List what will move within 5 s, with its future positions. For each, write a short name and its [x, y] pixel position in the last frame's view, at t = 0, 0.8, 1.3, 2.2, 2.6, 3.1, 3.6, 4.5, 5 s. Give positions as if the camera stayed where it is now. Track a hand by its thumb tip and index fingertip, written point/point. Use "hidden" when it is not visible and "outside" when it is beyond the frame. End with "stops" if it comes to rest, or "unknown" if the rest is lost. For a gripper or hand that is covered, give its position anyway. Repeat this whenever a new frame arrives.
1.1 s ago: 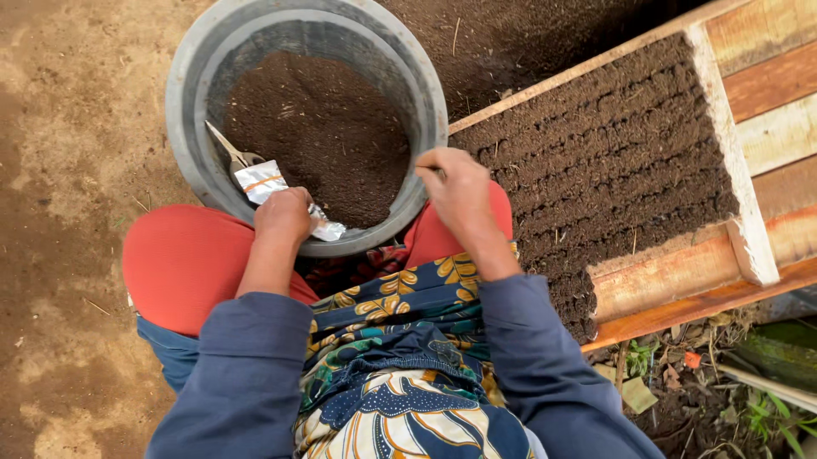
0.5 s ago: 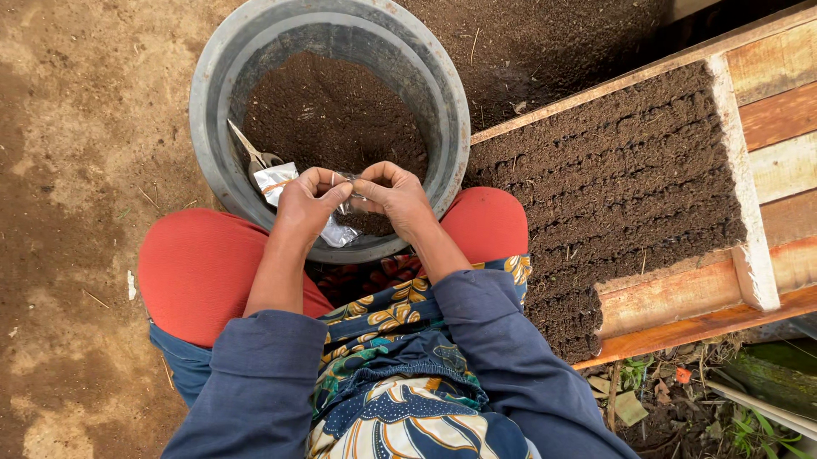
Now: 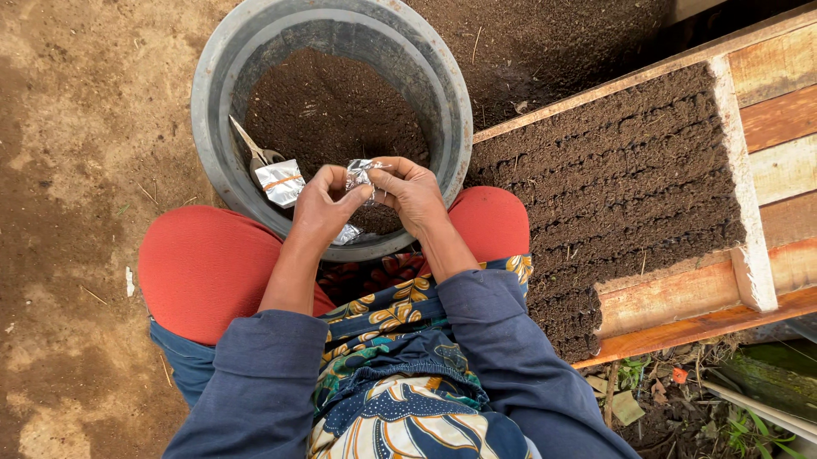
small clear plastic seedling bag: [363, 176] [338, 198] [349, 184] [364, 165] [363, 174] [410, 187] [627, 313] [589, 299] hidden
left hand: [369, 183]/[357, 180] [340, 196]/[339, 203] [332, 184]/[345, 177] [368, 181]/[362, 161] [363, 177]/[373, 160] [388, 202]/[389, 188] [574, 320]/[584, 315] [423, 189]/[425, 191] [320, 202]/[304, 199]
right hand: [369, 171]/[372, 164] [333, 217]/[344, 208] [348, 184]/[347, 168] [366, 128]/[356, 138] [361, 192]/[353, 144] [411, 192]/[406, 173] [623, 319]/[628, 306] [581, 301]/[593, 295] [532, 210]/[535, 193]

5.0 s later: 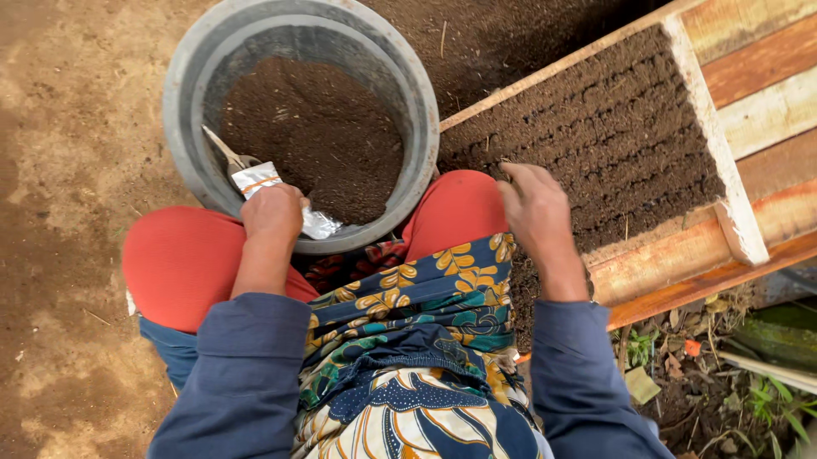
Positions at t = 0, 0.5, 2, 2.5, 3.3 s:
small clear plastic seedling bag: [310, 215] [324, 179] [334, 179] [336, 155] [334, 168]
left hand: [303, 203]/[288, 203] [311, 180]/[312, 176] [321, 180]/[331, 176] [340, 176]/[337, 162] [335, 174]/[343, 153]
right hand: [500, 185]/[500, 168] [323, 171]/[331, 157] [337, 163]/[341, 150] [341, 106]/[333, 115] [333, 184]/[320, 137]

